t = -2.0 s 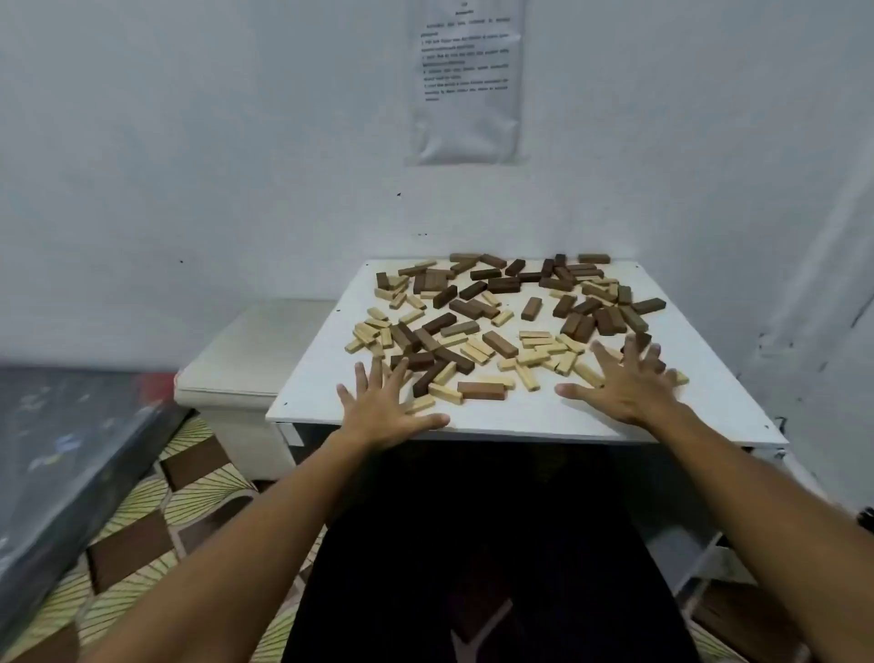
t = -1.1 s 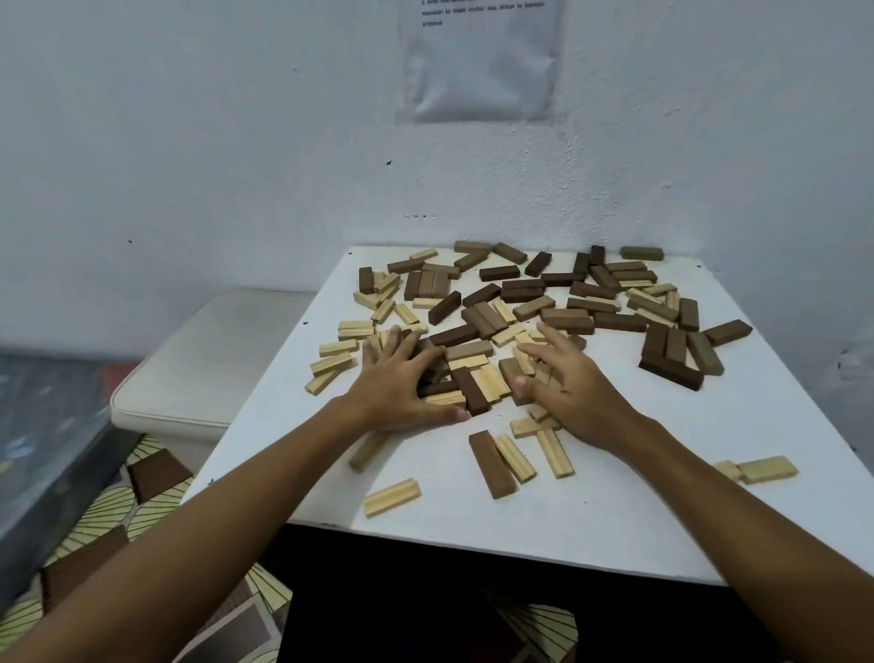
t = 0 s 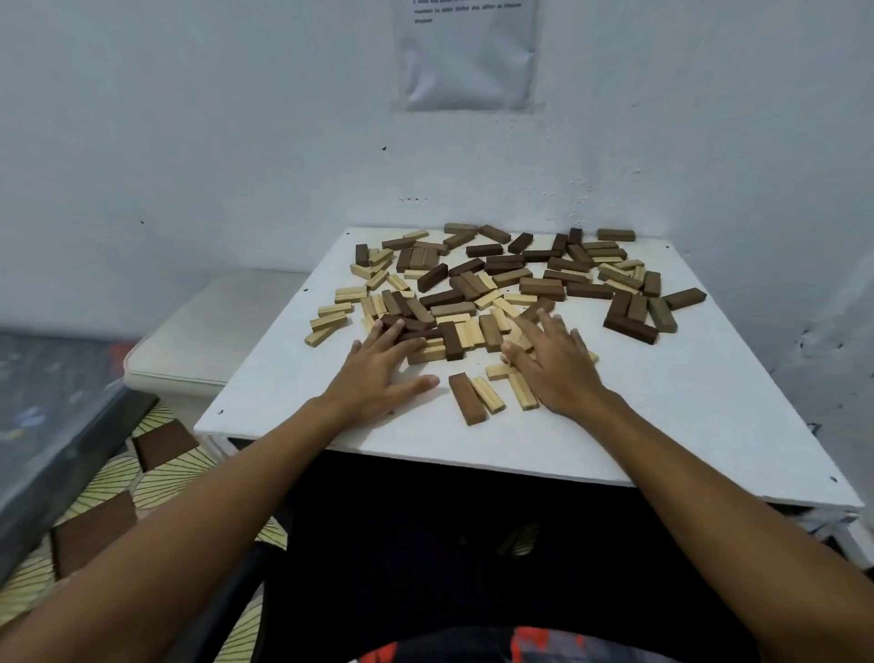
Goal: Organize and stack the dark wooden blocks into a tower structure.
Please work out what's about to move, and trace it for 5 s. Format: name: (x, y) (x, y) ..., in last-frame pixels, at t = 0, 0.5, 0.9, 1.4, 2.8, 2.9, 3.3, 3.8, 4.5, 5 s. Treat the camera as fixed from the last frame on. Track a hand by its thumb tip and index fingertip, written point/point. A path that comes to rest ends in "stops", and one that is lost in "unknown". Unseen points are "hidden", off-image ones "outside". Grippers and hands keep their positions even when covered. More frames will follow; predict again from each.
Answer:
left hand: (437, 375)/(426, 339) (436, 392)/(413, 327) (408, 333)/(387, 298) (373, 299)/(348, 290) (441, 247)/(424, 231) (441, 259)/(425, 241) (443, 292)/(420, 274) (429, 267)/(420, 249) (441, 266)/(430, 251) (460, 297)/(446, 274)
right hand: (507, 342)/(517, 317) (453, 385)/(473, 330) (454, 395)/(463, 327) (587, 289)/(612, 265) (572, 248)/(568, 238) (578, 257)/(571, 239) (556, 286)/(567, 276) (564, 256)/(565, 241) (544, 261)/(544, 242) (535, 283)/(540, 256)

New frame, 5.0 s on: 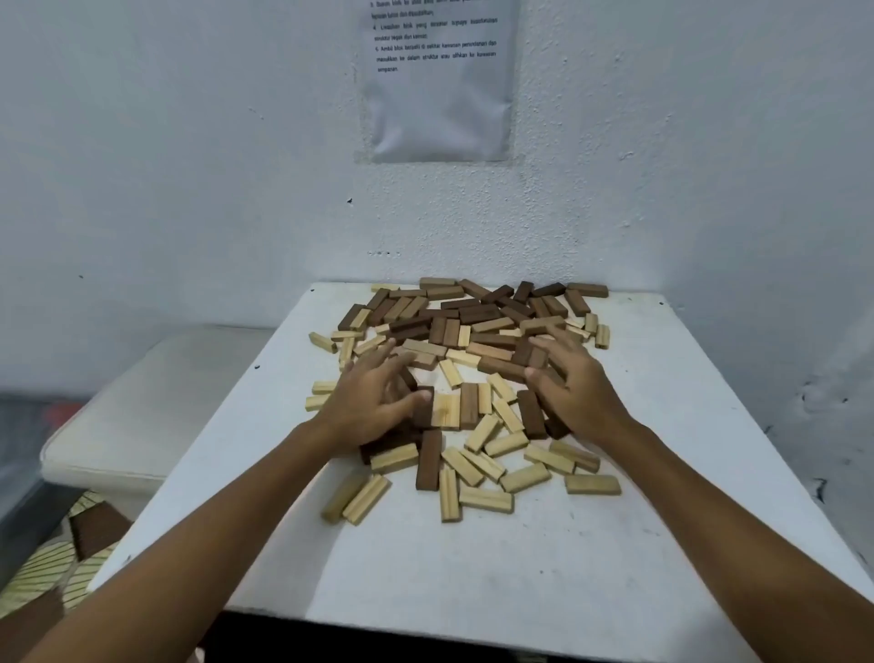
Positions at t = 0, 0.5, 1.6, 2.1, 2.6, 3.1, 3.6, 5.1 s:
pile of light and dark wooden blocks: (462, 369) (461, 350) (460, 335) (460, 356) (462, 353) (464, 361) (466, 351) (470, 344)
left hand: (434, 394)/(418, 354) (439, 430)/(418, 379) (464, 354)/(458, 349) (383, 297)/(353, 299) (446, 314)/(446, 303) (453, 317)/(430, 314) (386, 427)/(385, 355) (421, 360)/(418, 364)
right hand: (521, 369)/(527, 334) (500, 421)/(514, 383) (490, 341)/(495, 344) (553, 299)/(576, 306) (502, 305)/(488, 296) (502, 315)/(510, 289) (529, 415)/(541, 344) (519, 362)/(529, 356)

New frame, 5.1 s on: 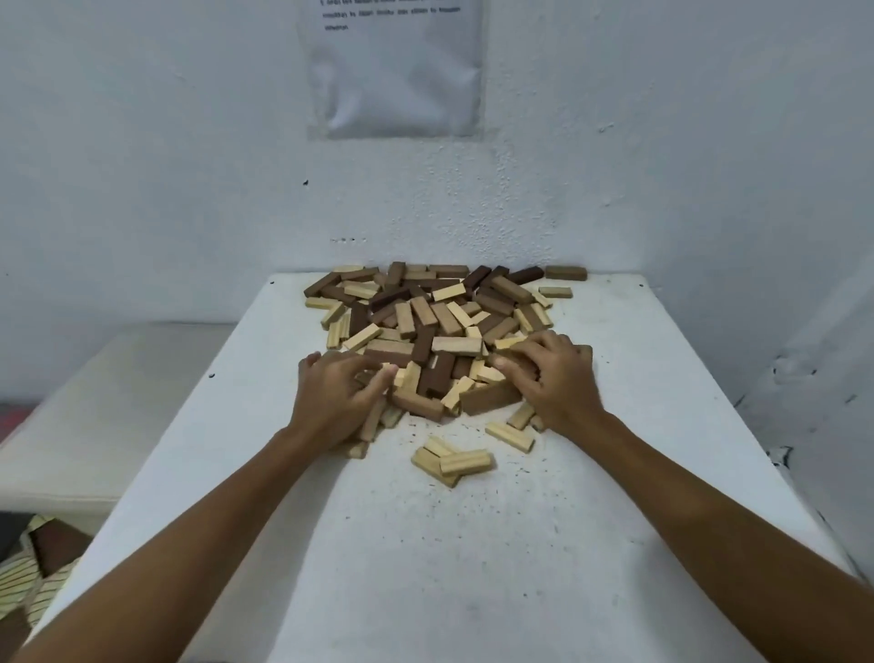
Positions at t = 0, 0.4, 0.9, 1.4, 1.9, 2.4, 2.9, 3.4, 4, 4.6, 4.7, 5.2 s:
pile of light and dark wooden blocks: (444, 342) (438, 334) (435, 320) stops
reddish-brown wooden block: hidden hidden hidden hidden hidden hidden hidden (426, 329) (368, 452) hidden hidden hidden
medium-brown wooden block: hidden hidden hidden hidden hidden hidden (496, 311) (487, 326) (418, 468) (429, 476) (437, 476) (437, 484)
dark brown wooden block: hidden hidden hidden hidden hidden hidden hidden hidden (418, 373) (454, 436) (456, 447) (461, 455)
left hand: (392, 363)/(389, 365) (416, 468)/(428, 364) (424, 397)/(419, 344) (422, 375)/(421, 321) (403, 366)/(400, 340) (432, 340)/(428, 315) (443, 324)/(436, 317) (429, 325)/(426, 310) (378, 469)/(383, 453) (438, 516)/(416, 448) (443, 503)/(424, 456) (397, 521)/(406, 447)
right hand: (497, 360)/(507, 350) (467, 462)/(443, 361) (463, 369)/(465, 342) (456, 377)/(454, 316) (480, 354)/(481, 337) (493, 322)/(486, 282) (489, 317)/(492, 293) (488, 329)/(482, 305) (413, 374)/(410, 366) (457, 458)/(443, 424) (452, 473)/(440, 441) (470, 479)/(456, 452)

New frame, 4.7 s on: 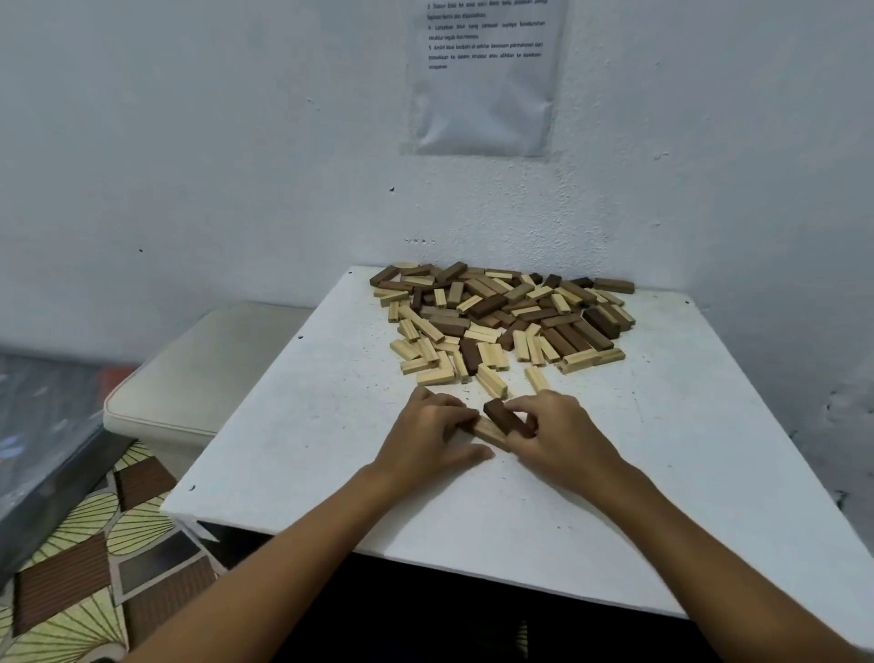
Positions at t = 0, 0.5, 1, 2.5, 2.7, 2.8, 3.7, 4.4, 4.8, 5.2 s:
reddish-brown wooden block: hidden hidden (458, 445) (451, 472) (451, 469) (451, 476) (447, 484) stops
medium-brown wooden block: (490, 432) (489, 438) (487, 447) (473, 474) (473, 471) (473, 478) stops
dark brown wooden block: (505, 418) (509, 428) (510, 450) (495, 473) (494, 470) (494, 478) stops
dark brown wooden block: (470, 354) (470, 354) (470, 354) (470, 354) (470, 354) (470, 354) (474, 356) (468, 349) (536, 390) (562, 433)
reddish-brown wooden block: hidden hidden hidden (512, 343) (512, 343) (512, 343) (510, 335) (512, 330) (570, 392) (588, 431)
left hand: (494, 452)/(480, 415) (454, 461)/(465, 406) (480, 476)/(471, 420) (471, 510)/(464, 433) (471, 507)/(471, 441) (473, 518)/(470, 446) (485, 366)/(482, 346) (483, 362)/(480, 341) (542, 406)/(545, 378) (572, 453)/(576, 417)
right hand: (505, 427)/(496, 402) (519, 435)/(508, 414) (500, 476)/(476, 412) (478, 507)/(469, 424) (478, 506)/(466, 426) (477, 519)/(464, 432) (509, 343)/(513, 325) (513, 348)/(508, 309) (566, 419)/(558, 359) (591, 384)/(589, 359)

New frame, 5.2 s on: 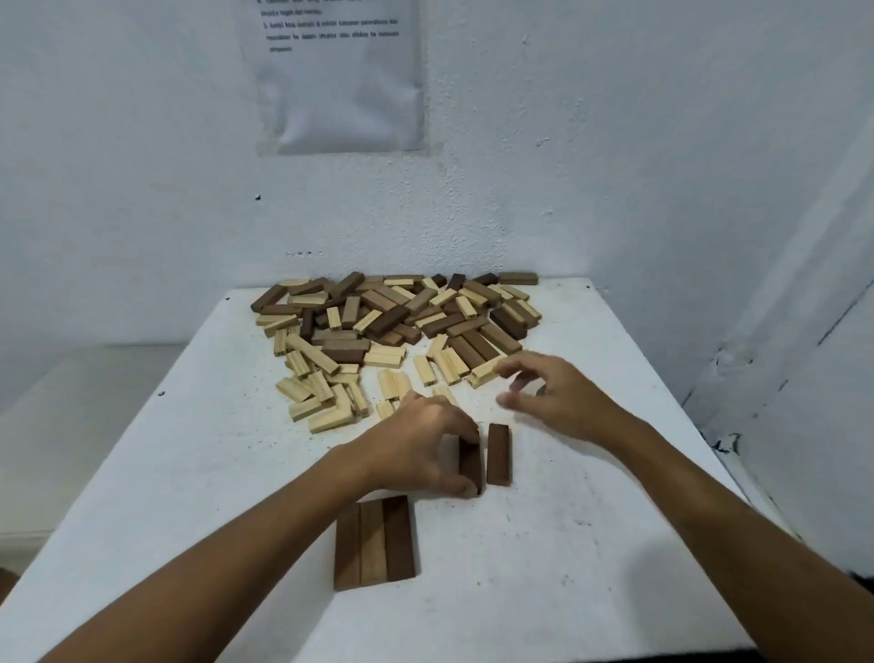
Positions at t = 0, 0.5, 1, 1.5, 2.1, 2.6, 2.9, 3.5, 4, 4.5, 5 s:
dark brown wooden block: (471, 462) (473, 461) (480, 454) (481, 460) (482, 453) (511, 435) (527, 437) stops
reddish-brown wooden block: (498, 454) (498, 454) (501, 454) (502, 458) (503, 451) (518, 450) (529, 453) stops
medium-brown wooden block: (500, 338) (500, 334) (535, 434) (525, 458) (523, 460) (530, 471) stops
left hand: (483, 485)/(485, 438) (484, 483)/(487, 434) (488, 470)/(494, 430) (498, 480)/(497, 443) (523, 482)/(513, 430) (512, 480)/(530, 390) (524, 438)/(545, 388) (474, 399)/(490, 379) (481, 399)/(498, 382) (479, 400)/(503, 380) (517, 436)/(508, 379)
right hand: (496, 400)/(491, 372) (508, 336)/(509, 333) (531, 434)/(527, 421) (536, 468)/(513, 433) (527, 477)/(514, 433) (569, 470)/(537, 445) (574, 457)/(552, 436) (593, 388)/(563, 371) (570, 392)/(547, 374) (588, 393)/(559, 373) (550, 455)/(549, 380)

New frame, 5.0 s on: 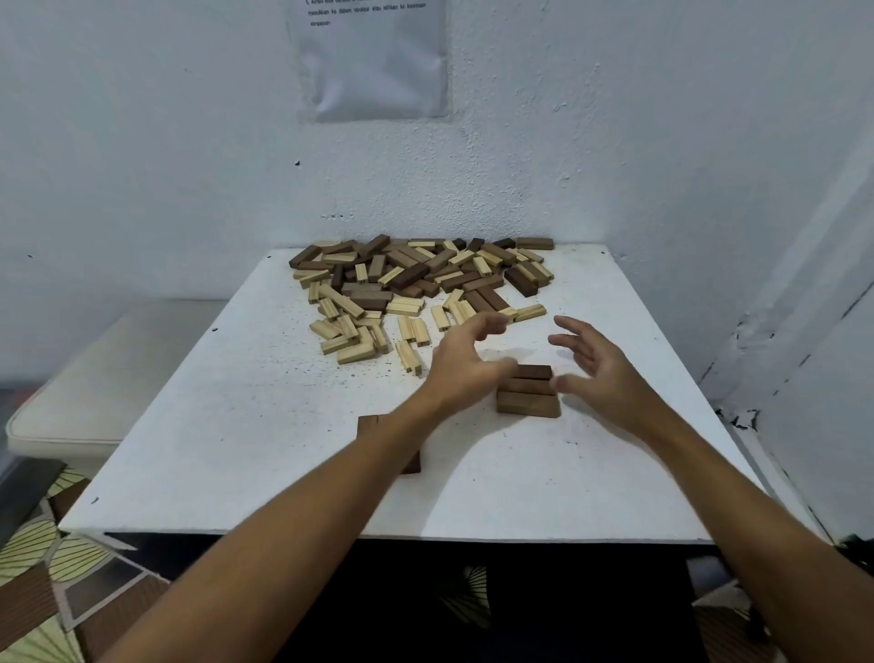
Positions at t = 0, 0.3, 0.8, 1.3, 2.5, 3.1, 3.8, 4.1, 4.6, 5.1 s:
dark brown wooden block: (529, 372) (525, 371) (526, 372) (434, 373) (379, 417) (385, 415) stops
reddish-brown wooden block: (527, 387) (527, 386) (527, 387) (436, 388) (381, 434) (386, 432) (386, 433) (385, 436) (385, 436) hidden
medium-brown wooden block: (529, 405) (528, 404) (529, 405) (438, 406) (383, 453) (389, 453) (386, 454) (385, 457) (385, 457) hidden
left hand: (513, 361)/(510, 317) (511, 415)/(513, 332) (510, 411)/(506, 339) (418, 423)/(418, 349) (337, 392)/(351, 367) (320, 386)/(343, 362) (307, 384)/(348, 358) (328, 348)/(347, 341) (362, 299)/(365, 282) (372, 302)/(374, 293)
right hand: (545, 385)/(548, 322) (544, 425)/(541, 323) (543, 419)/(543, 326) (454, 420)/(446, 335) (415, 369)/(421, 352) (435, 375)/(435, 352) (427, 374)/(432, 350) (439, 344)/(441, 325) (408, 286)/(420, 254) (418, 287)/(405, 265)

